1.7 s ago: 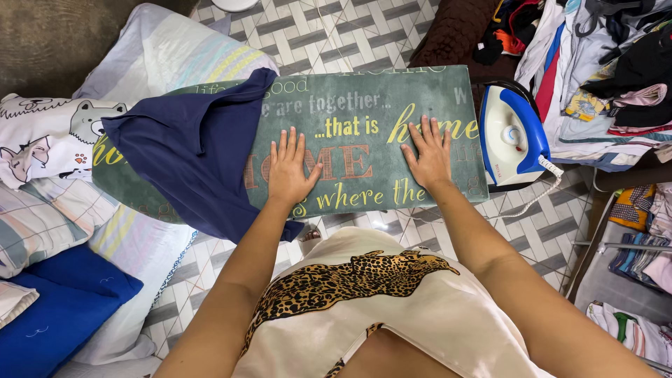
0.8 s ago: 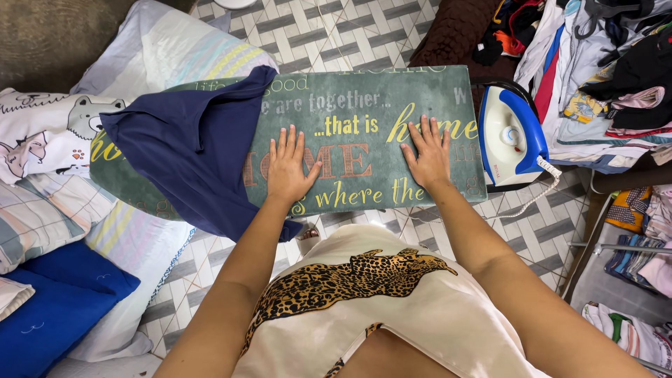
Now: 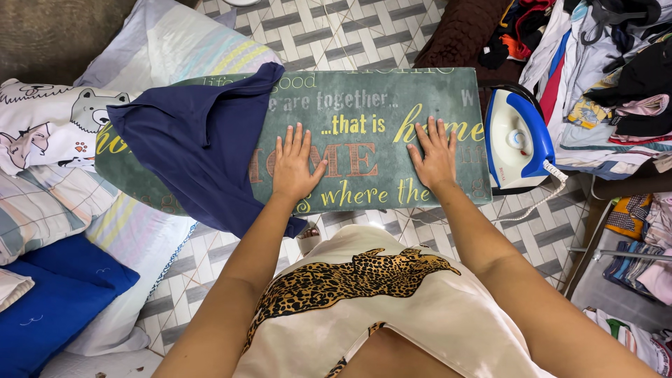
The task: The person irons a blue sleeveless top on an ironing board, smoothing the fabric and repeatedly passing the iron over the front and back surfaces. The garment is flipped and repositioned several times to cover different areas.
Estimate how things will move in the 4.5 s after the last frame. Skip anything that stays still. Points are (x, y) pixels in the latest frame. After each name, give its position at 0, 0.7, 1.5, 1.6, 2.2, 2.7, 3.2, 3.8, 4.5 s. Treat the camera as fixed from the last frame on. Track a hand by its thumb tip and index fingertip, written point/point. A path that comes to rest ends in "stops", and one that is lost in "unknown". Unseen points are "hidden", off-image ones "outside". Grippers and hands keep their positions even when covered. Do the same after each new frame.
navy blue sleeveless top: (208, 145) (205, 156) (247, 189) (263, 206) (330, 215) (329, 209) (335, 177) (332, 166) (338, 150)
left hand: (325, 161)/(306, 131) (265, 146)/(250, 116) (306, 197)/(308, 168) (298, 205)/(290, 155) (270, 196)/(265, 184) (226, 191)/(220, 188) (255, 167)/(245, 161) (286, 116)/(262, 85) (243, 123)/(222, 117)
right hand: (410, 146)/(417, 124) (392, 150)/(403, 126) (332, 183)/(316, 147) (338, 185)/(327, 156) (444, 202)/(445, 187) (454, 142)/(452, 131) (393, 130)/(414, 110) (392, 116)/(407, 113) (431, 48)/(432, 49)

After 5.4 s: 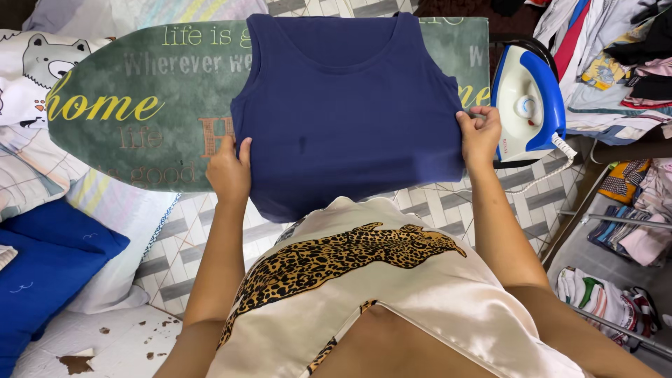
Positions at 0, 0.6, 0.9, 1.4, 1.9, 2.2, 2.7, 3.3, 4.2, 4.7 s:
blue and white iron: (527, 107) (527, 107) (527, 107) (566, 106) (580, 114) (565, 131) (560, 131) (556, 141) (554, 143) (546, 146)
left hand: (249, 140)/(237, 148) (347, 141)/(328, 101) (309, 138)/(284, 104) (417, 158)/(415, 124) (547, 127)/(540, 104) (528, 123)/(528, 118) (515, 121)/(518, 118) (512, 131)/(507, 124) (510, 129)/(514, 119) (505, 127)/(503, 127)
right hand: (459, 113)/(472, 110) (366, 137)/(385, 102) (428, 125)/(452, 95) (562, 94)/(585, 84) (572, 119)/(581, 105) (549, 123)/(559, 106) (548, 123)/(554, 107) (548, 126)/(551, 109) (545, 124)/(549, 106) (536, 129)/(536, 110)

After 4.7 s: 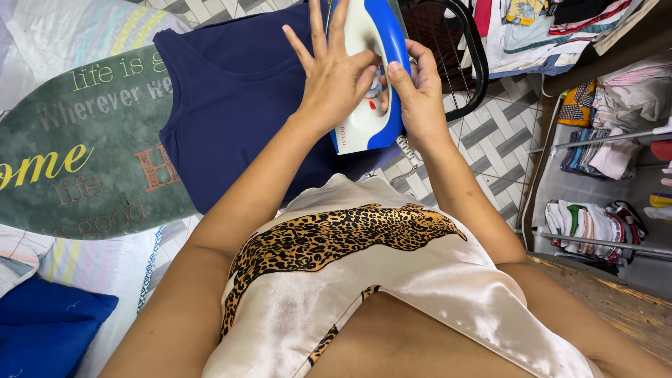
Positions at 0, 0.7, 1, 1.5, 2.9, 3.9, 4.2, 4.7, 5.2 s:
blue and white iron: (368, 76) (381, 75) (361, 102) (300, 55) (376, 108) (381, 99) (290, 114) (268, 146) (159, 82)
left hand: (374, 70)/(373, 71) (338, 85)/(341, 55) (301, 109)/(280, 69) (294, 110)/(272, 69) (291, 107)/(269, 67) (232, 120)/(195, 90) (219, 125)/(184, 97) (200, 128)/(160, 94) (177, 134)/(139, 103)
right hand: (393, 64)/(395, 45) (400, 62)/(406, 42) (370, 94)/(378, 61) (303, 38)/(305, 3) (384, 99)/(391, 63) (387, 101)/(395, 61) (305, 102)/(295, 64) (280, 125)/(272, 90) (166, 58)/(154, 24)

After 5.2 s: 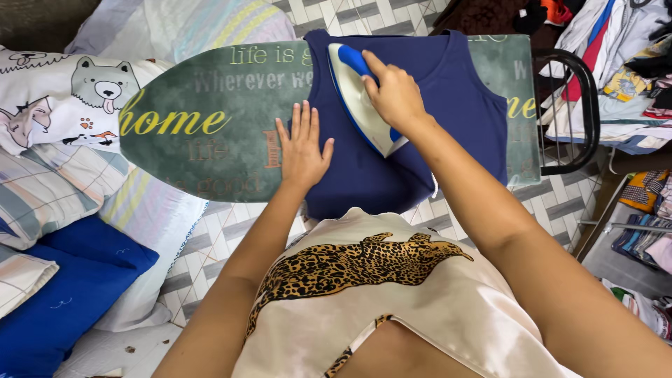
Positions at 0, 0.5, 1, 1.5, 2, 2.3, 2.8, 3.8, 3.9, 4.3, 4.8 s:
blue and white iron: (365, 100) (362, 88) (372, 137) (389, 163) (380, 169) (367, 154) (359, 152) (373, 151) (388, 132) (376, 135) (372, 130)
left hand: (331, 141)/(312, 108) (331, 145)/(315, 111) (326, 145)/(309, 111) (309, 146)/(291, 131) (299, 147)/(293, 151) (295, 148)/(289, 151) (293, 150)/(289, 152) (291, 149)/(286, 151) (292, 146)/(284, 148) (329, 147)/(311, 118) (330, 150)/(303, 122)
right hand: (365, 79)/(365, 50) (357, 62)/(357, 36) (379, 126)/(374, 95) (389, 157)/(381, 124) (377, 164)/(365, 136) (363, 151)/(353, 122) (359, 147)/(351, 116) (372, 139)/(365, 110) (390, 121)/(391, 87) (372, 125)/(370, 93) (372, 123)/(368, 92)

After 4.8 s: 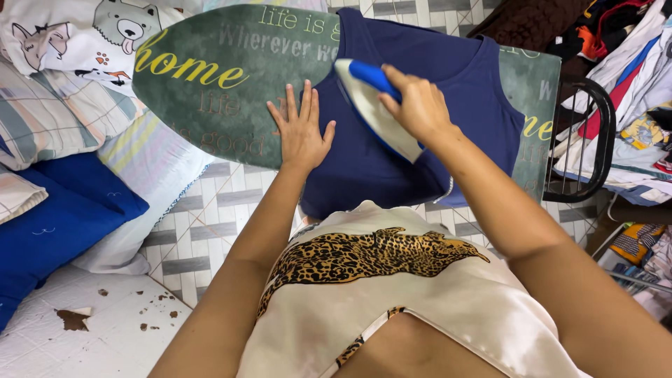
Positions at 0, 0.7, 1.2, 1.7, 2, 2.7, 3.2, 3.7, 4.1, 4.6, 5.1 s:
blue and white iron: (380, 109) (373, 117) (391, 68) (379, 67) (373, 81) (374, 98) (372, 96) (436, 136) (452, 147) (508, 160) (522, 89)
left hand: (333, 124)/(312, 90) (328, 119)/(306, 89) (325, 121)/(306, 89) (324, 120)/(306, 89) (324, 121)/(305, 89) (324, 122)/(305, 90) (323, 121)/(305, 89) (371, 93)/(369, 57) (365, 89)/(363, 52) (397, 94)/(387, 54) (429, 117)/(424, 80)
right hand: (382, 102)/(383, 69) (375, 108)/(376, 74) (386, 48)/(400, 17) (372, 48)/(379, 17) (367, 65)/(372, 32) (376, 89)/(380, 56) (369, 82)/(375, 49) (438, 128)/(447, 94) (457, 147)/(460, 113) (517, 150)/(529, 121) (527, 69)/(548, 48)

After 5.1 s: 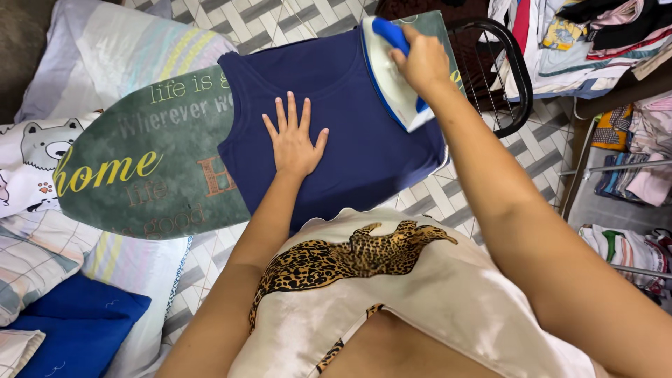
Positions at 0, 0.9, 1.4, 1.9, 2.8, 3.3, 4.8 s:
blue and white iron: (397, 73) (413, 137) (333, 185) (295, 185) (269, 175) (279, 185) (332, 156)
left hand: (327, 132)/(308, 100) (259, 157)/(221, 143) (235, 183)/(228, 189) (246, 193)/(237, 188) (247, 196)/(229, 190) (247, 195)/(227, 188) (236, 188)/(222, 187)
right hand: (392, 54)/(401, 28) (414, 133)/(423, 100) (333, 187)/(316, 162) (293, 185)/(276, 158) (268, 170)/(255, 142) (278, 188)/(259, 162) (334, 147)/(326, 118)

